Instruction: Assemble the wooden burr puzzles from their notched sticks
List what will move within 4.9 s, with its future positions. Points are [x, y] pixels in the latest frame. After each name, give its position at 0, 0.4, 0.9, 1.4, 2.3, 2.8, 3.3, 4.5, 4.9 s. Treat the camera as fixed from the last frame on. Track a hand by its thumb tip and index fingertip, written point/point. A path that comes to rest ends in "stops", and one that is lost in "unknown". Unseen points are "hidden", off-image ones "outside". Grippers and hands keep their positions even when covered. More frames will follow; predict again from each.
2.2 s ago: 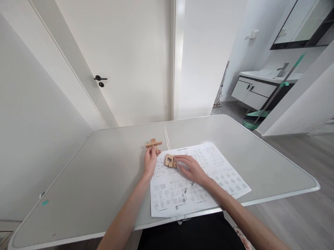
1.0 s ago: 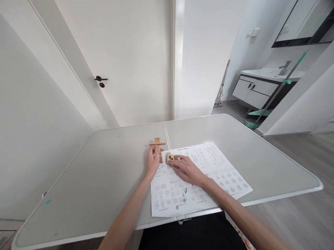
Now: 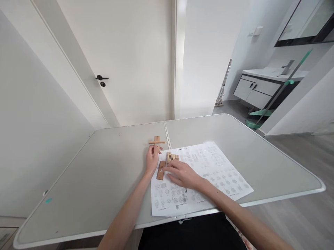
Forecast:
dark wooden cross puzzle: [157, 142] [159, 142] [158, 144] [156, 143] [157, 144] [165, 147] [168, 148] [174, 148] [173, 149]
dark flat slotted wooden piece: [161, 170] [162, 169] [163, 174] [162, 176] [163, 165] [173, 152] [173, 151] hidden hidden
left hand: [157, 146]/[160, 150] [159, 146]/[161, 147] [158, 145]/[159, 150] [156, 145]/[157, 149] [157, 146]/[157, 149] [165, 149]/[165, 152] [168, 151]/[169, 154] [173, 156]/[176, 158] [172, 156]/[173, 160]
right hand: [169, 175]/[163, 171] [161, 179]/[162, 178] [165, 181]/[163, 173] [166, 182]/[165, 175] [168, 165]/[165, 162] [177, 154]/[177, 150] [178, 153]/[177, 150] stops

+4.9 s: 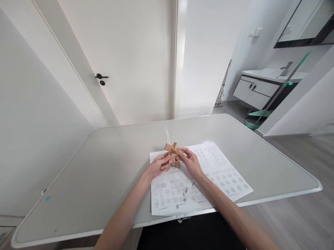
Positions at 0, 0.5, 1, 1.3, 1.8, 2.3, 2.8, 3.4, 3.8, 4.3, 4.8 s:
dark wooden cross puzzle: [173, 149] [173, 150] [172, 149] [174, 148] [174, 148] [196, 140] [211, 142] stops
light notched wooden stick: [177, 164] [177, 164] [177, 164] [177, 164] [177, 164] [177, 164] [177, 164] [177, 164] [177, 164] [178, 160] [179, 151]
left hand: [172, 156]/[173, 160] [172, 157]/[173, 161] [171, 154]/[173, 159] [171, 154]/[175, 156] [169, 150]/[172, 157] [169, 149]/[169, 155] [167, 148]/[166, 154] [168, 149]/[165, 155] [166, 151]/[165, 152] [170, 165]/[171, 152] [173, 157]/[167, 144]
right hand: [180, 151]/[177, 150] [179, 153]/[176, 151] [177, 154]/[174, 153] [179, 153]/[176, 151] [178, 154]/[177, 154] [196, 143]/[196, 144] [210, 142]/[210, 143] [199, 143]/[199, 145] [176, 165]/[177, 149] [178, 168]/[178, 157] [177, 158]/[179, 145]

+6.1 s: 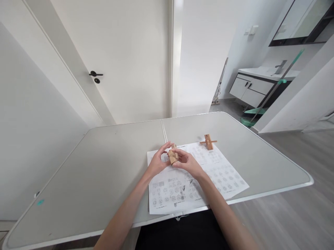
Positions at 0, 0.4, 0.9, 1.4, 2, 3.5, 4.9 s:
light notched wooden stick: [171, 156] [172, 154] [169, 147] [166, 150] [172, 153] [170, 158] [172, 157]
light notched wooden stick: [175, 151] [178, 147] [184, 145] [181, 146] [177, 151] [175, 157] hidden
left hand: [175, 160]/[172, 143] [174, 156]/[178, 157] [169, 150]/[172, 151] [167, 149]/[169, 152] [168, 149]/[173, 152] [171, 153]/[175, 154] [175, 156]/[179, 158]
right hand: [173, 164]/[171, 150] [172, 159]/[174, 147] [184, 148]/[187, 143] [186, 147]/[179, 144] [180, 150]/[177, 152] [175, 159]/[175, 156] [178, 155]/[177, 155]

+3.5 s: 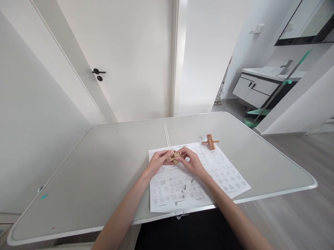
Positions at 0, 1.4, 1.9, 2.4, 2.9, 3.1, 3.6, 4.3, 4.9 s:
light notched wooden stick: [172, 157] [174, 155] [174, 154] [164, 146] [167, 147] [169, 149] [173, 151] [174, 153] [177, 159]
light notched wooden stick: [175, 159] [175, 159] [175, 159] [173, 157] [177, 150] [179, 150] [176, 156] hidden hidden
left hand: [173, 152]/[177, 152] [177, 155]/[180, 157] [173, 152]/[177, 153] [162, 144]/[166, 144] [175, 154]/[170, 142] [177, 157]/[172, 143] [177, 160]/[174, 146] [181, 163]/[178, 148] [184, 169]/[183, 152]
right hand: [177, 157]/[177, 155] [180, 154]/[179, 153] [181, 152]/[179, 149] [174, 165]/[172, 158] [182, 151]/[180, 151] [185, 148]/[180, 149] [182, 152]/[179, 150] [181, 152]/[179, 151] [182, 153]/[186, 165]

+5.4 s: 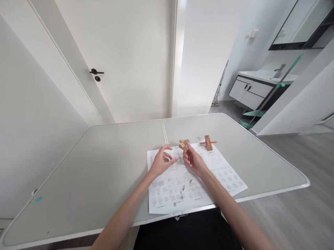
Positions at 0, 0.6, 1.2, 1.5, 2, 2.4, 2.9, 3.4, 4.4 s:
light notched wooden stick: [184, 145] [200, 145] stops
left hand: [177, 159]/[172, 145] [174, 157]/[174, 154] [170, 154]/[171, 156] [154, 145]/[156, 148] [152, 144]/[152, 148] [154, 146]/[153, 152] [156, 148]/[155, 152] stops
right hand: [188, 144]/[186, 154] [191, 145]/[190, 151] [174, 158]/[176, 162] [175, 158]/[176, 163] [174, 157]/[175, 161] stops

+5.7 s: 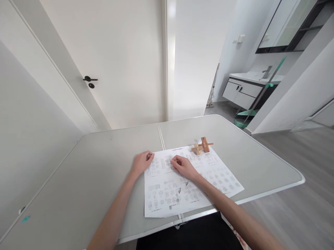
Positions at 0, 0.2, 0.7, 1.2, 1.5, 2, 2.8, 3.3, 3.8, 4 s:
right hand: [171, 161]/[174, 166] [171, 161]/[174, 165] [171, 161]/[174, 166] [172, 161]/[174, 166] [171, 161]/[174, 165] [177, 153]/[178, 160] [208, 145]/[209, 142] [204, 148]/[207, 141] [206, 147]/[211, 141] [208, 145]/[213, 140]

